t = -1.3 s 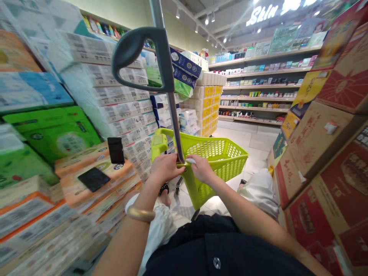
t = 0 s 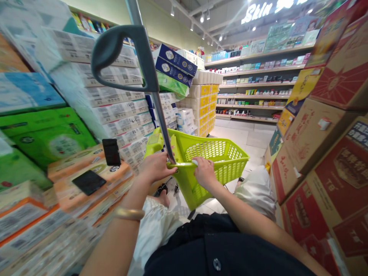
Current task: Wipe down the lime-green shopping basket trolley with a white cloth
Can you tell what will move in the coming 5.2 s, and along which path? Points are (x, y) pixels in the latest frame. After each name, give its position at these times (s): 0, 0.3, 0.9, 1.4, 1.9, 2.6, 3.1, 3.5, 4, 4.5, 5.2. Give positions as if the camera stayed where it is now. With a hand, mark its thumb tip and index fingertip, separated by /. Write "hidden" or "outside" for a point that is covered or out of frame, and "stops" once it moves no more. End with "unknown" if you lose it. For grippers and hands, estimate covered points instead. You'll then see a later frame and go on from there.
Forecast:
small white cloth: (195, 163) (189, 163) (196, 165) (197, 163) (197, 163) (200, 163) (199, 163) (200, 163) (201, 163) (203, 162) (198, 164)
left hand: (176, 168)/(173, 161) (171, 160)/(165, 144) (185, 175)/(186, 169) (187, 174)/(188, 168) (187, 174)/(188, 169) (188, 173)/(188, 168) (188, 174)/(189, 168) stops
right hand: (197, 169)/(190, 161) (193, 169)/(186, 161) (198, 169)/(191, 164) (200, 167)/(193, 162) (201, 168)/(193, 163) (201, 169)/(195, 161) (202, 169)/(196, 161) (203, 169)/(197, 161) (203, 169)/(198, 162) (206, 168)/(200, 161) (202, 170)/(197, 162)

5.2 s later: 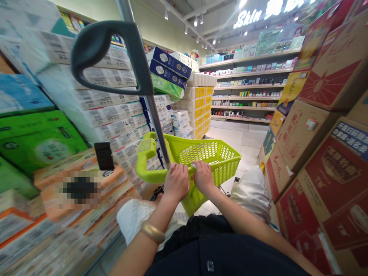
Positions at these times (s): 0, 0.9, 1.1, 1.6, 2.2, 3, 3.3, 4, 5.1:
small white cloth: (194, 166) (192, 167) (198, 165) (202, 164) (192, 167) (196, 165) (203, 164) (203, 166) (200, 167)
right hand: (197, 172)/(193, 164) (197, 171)/(191, 165) (200, 171)/(195, 164) (205, 170)/(199, 163) (198, 172)/(191, 164) (201, 171)/(195, 164) (206, 168)/(200, 163) (207, 170)/(201, 165) (203, 171)/(198, 166)

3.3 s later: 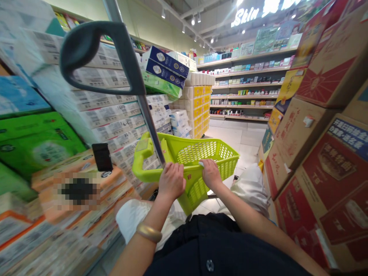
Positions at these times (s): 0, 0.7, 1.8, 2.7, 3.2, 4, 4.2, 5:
small white cloth: (201, 163) (202, 166) (199, 166) (201, 167) (202, 167) (192, 167) (204, 166) (195, 167)
left hand: (182, 177)/(183, 171) (188, 180)/(188, 168) stops
right hand: (205, 168)/(198, 163) (205, 169)/(199, 164) (201, 170)/(197, 165) (204, 171)/(198, 166) (205, 170)/(198, 165) (195, 170)/(189, 166) (207, 169)/(201, 164) (201, 171)/(194, 166)

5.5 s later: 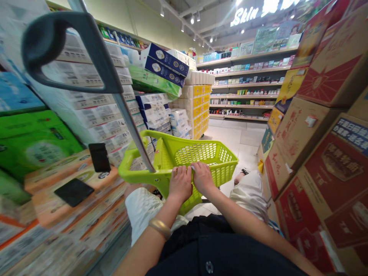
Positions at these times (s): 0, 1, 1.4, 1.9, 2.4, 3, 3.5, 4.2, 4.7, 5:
small white cloth: (193, 167) (194, 167) (207, 165) (207, 165) (207, 165) (207, 165) (210, 166) (213, 166) (211, 167) (197, 170)
left hand: (189, 181)/(190, 169) (189, 182)/(190, 170) (190, 182)/(190, 169) (190, 182)/(190, 168) (190, 182)/(190, 169) (190, 183)/(190, 169) (188, 182)/(188, 169) (179, 179)/(183, 167) (191, 184)/(194, 167) (192, 186)/(195, 168)
right hand: (198, 170)/(192, 167) (198, 170)/(192, 166) (209, 167)/(203, 164) (209, 168)/(203, 164) (210, 167)/(204, 165) (210, 169)/(203, 165) (213, 170)/(207, 164) (218, 170)/(211, 165) (215, 171)/(209, 166) (202, 173)/(196, 168)

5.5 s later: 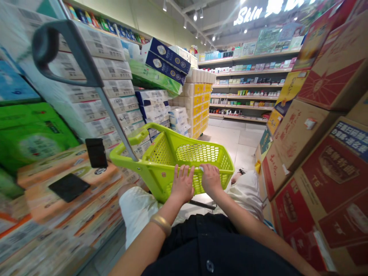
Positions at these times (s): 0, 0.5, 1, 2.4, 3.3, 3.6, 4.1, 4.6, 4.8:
small white cloth: (201, 169) (210, 169) (211, 171) (214, 170) (214, 169) (198, 170) (204, 169) (216, 169) (209, 169)
right hand: (205, 172)/(200, 167) (214, 174)/(208, 168) (215, 174)/(208, 168) (219, 174)/(212, 168) (217, 173)/(211, 168) (203, 173)/(197, 169) (209, 172)/(203, 168) (219, 173)/(213, 168) (213, 173)/(207, 168)

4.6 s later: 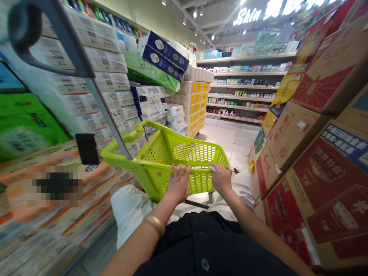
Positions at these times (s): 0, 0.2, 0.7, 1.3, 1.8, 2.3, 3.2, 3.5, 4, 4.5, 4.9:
lime-green shopping basket trolley: (174, 159) (173, 159) (175, 158) (182, 156) (183, 153) (184, 152) stops
small white cloth: (212, 168) (204, 168) (213, 168) (218, 170) (205, 181) (193, 182) (199, 178) (197, 179) (195, 181) stops
left hand: (186, 187)/(190, 167) (186, 186)/(189, 167) (185, 185)/(190, 164) (183, 179)/(188, 159) (174, 174)/(175, 155) (186, 192)/(190, 175) (186, 191)/(187, 179) stops
right hand: (215, 172)/(208, 167) (209, 172)/(203, 167) (217, 172)/(211, 167) (222, 175)/(216, 168) (209, 187)/(201, 178) (199, 186)/(190, 180) (203, 180)/(197, 177) (201, 181)/(194, 179) stops

